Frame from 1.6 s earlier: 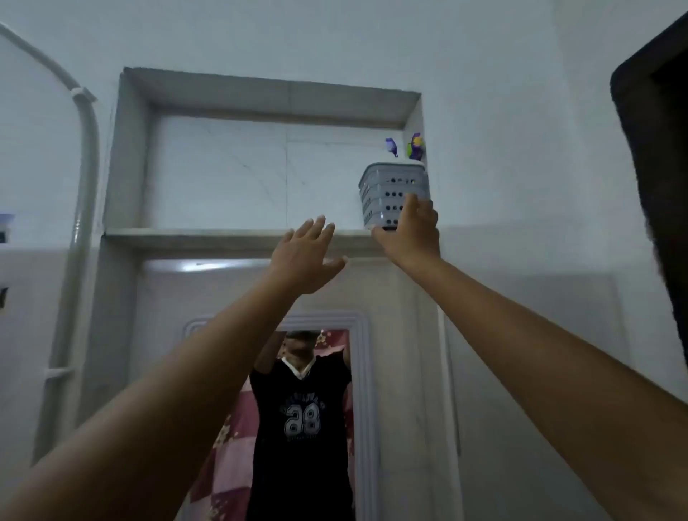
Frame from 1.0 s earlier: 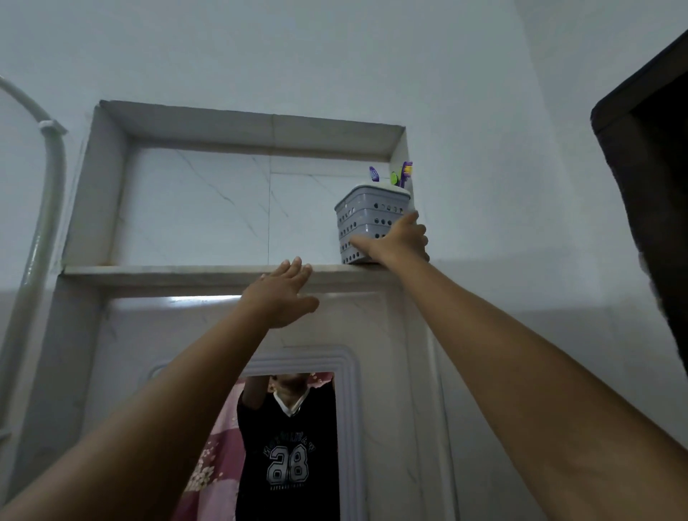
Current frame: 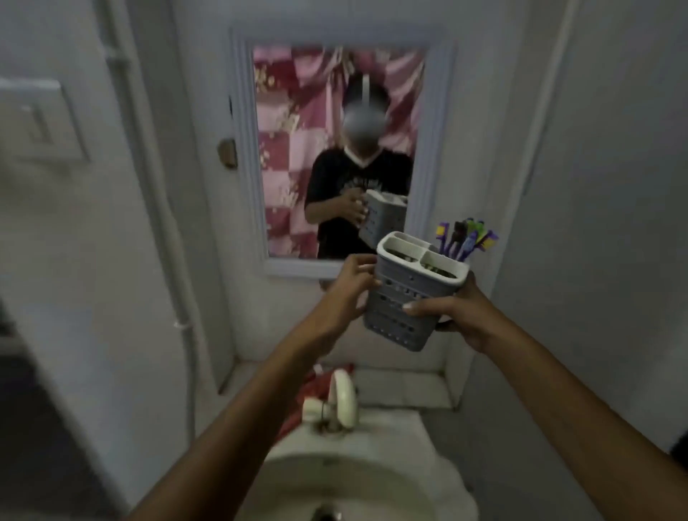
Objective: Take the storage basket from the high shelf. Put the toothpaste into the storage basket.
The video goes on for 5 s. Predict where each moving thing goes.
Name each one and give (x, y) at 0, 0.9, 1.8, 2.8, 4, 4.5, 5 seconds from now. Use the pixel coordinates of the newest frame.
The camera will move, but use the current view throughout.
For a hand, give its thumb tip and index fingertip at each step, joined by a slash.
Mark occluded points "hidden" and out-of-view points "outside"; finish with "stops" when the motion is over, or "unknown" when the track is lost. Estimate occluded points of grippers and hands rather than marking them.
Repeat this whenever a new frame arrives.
gray storage basket with toothbrushes: (413, 294) (391, 413) (392, 415) (387, 413) (387, 414) (387, 415) (386, 421)
large red toothpaste tube: hidden (325, 377) (326, 333) (372, 369) (364, 363) stops
red toothpaste tube with white cap: hidden (295, 372) (295, 372) (295, 372) (305, 355) (362, 369) (371, 414)
slim red toothpaste tube: hidden (292, 381) (292, 381) (292, 381) (292, 381) (292, 381) (285, 399)
left hand: (378, 281)/(384, 260) (276, 430)/(270, 424) (319, 330)/(317, 325) (378, 361)/(379, 352) (299, 367)/(295, 356) (354, 363)/(363, 349) (364, 381)/(367, 369)
right hand: (406, 312)/(417, 269) (391, 454)/(405, 405) (393, 454)/(402, 411) (396, 453)/(416, 390) (394, 457)/(407, 395) (395, 456)/(410, 393) (396, 449)/(403, 398)

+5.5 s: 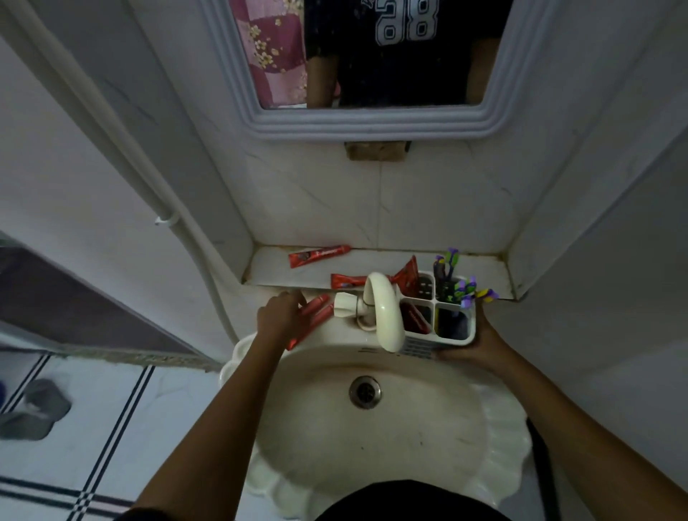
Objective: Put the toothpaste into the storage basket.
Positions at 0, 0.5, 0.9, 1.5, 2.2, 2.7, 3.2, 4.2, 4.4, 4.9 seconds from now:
slim red toothpaste tube: (308, 308) (295, 301) (401, 250) hidden hidden hidden hidden hidden hidden hidden
slim red toothpaste tube: (310, 325) (310, 325) (310, 325) (310, 325) (309, 269) (413, 249) (418, 276) (419, 284) stops
small red toothpaste tube: (318, 256) (318, 256) (318, 256) (318, 256) (318, 256) (318, 256) (318, 256) (318, 256) (331, 248) (324, 263)
left hand: (320, 308)/(304, 307) (306, 297)/(292, 299) (403, 245)/(392, 236) (378, 238)/(375, 229) (303, 280)/(297, 280) (410, 239)/(404, 232) (419, 258)/(421, 248) (418, 253)/(409, 245) (329, 248)/(330, 237) (316, 275)/(310, 269)
right hand: (434, 358)/(452, 304) (443, 356)/(454, 301) (440, 358)/(453, 299) (441, 352)/(465, 289) (438, 360)/(453, 298) (441, 356)/(458, 292) (438, 354)/(460, 292) (437, 357)/(462, 293) (433, 358)/(458, 294) (429, 352)/(451, 304)

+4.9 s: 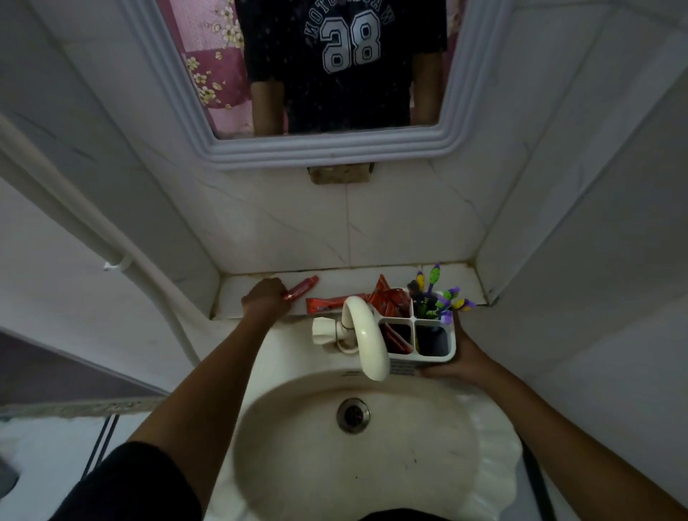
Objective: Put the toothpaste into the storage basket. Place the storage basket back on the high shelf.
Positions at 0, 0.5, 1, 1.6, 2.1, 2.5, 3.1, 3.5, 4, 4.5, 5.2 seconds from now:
gray storage basket with toothbrushes: (416, 334) (413, 332) (411, 332) (412, 333) (410, 332) (408, 331) (411, 339) (431, 314) (669, 5) hidden hidden
small red toothpaste tube: (298, 290) (373, 263) (406, 330) hidden hidden hidden hidden hidden hidden hidden hidden
slim red toothpaste tube: (333, 303) (333, 303) (333, 303) (332, 304) (323, 233) (420, 284) (426, 335) (460, 319) (460, 319) hidden hidden
left hand: (290, 302)/(283, 295) (352, 247)/(358, 238) (413, 305)/(409, 287) (335, 312)/(327, 304) (313, 230)/(309, 221) (421, 272)/(420, 255) (433, 327)/(427, 310) (387, 282)/(386, 277) outside unknown
right hand: (414, 370)/(429, 316) (423, 372)/(441, 302) (418, 372)/(443, 296) (412, 373)/(434, 304) (417, 372)/(440, 298) (417, 369)/(442, 298) (414, 372)/(433, 297) (431, 353)/(457, 290) (656, 39)/outside unknown

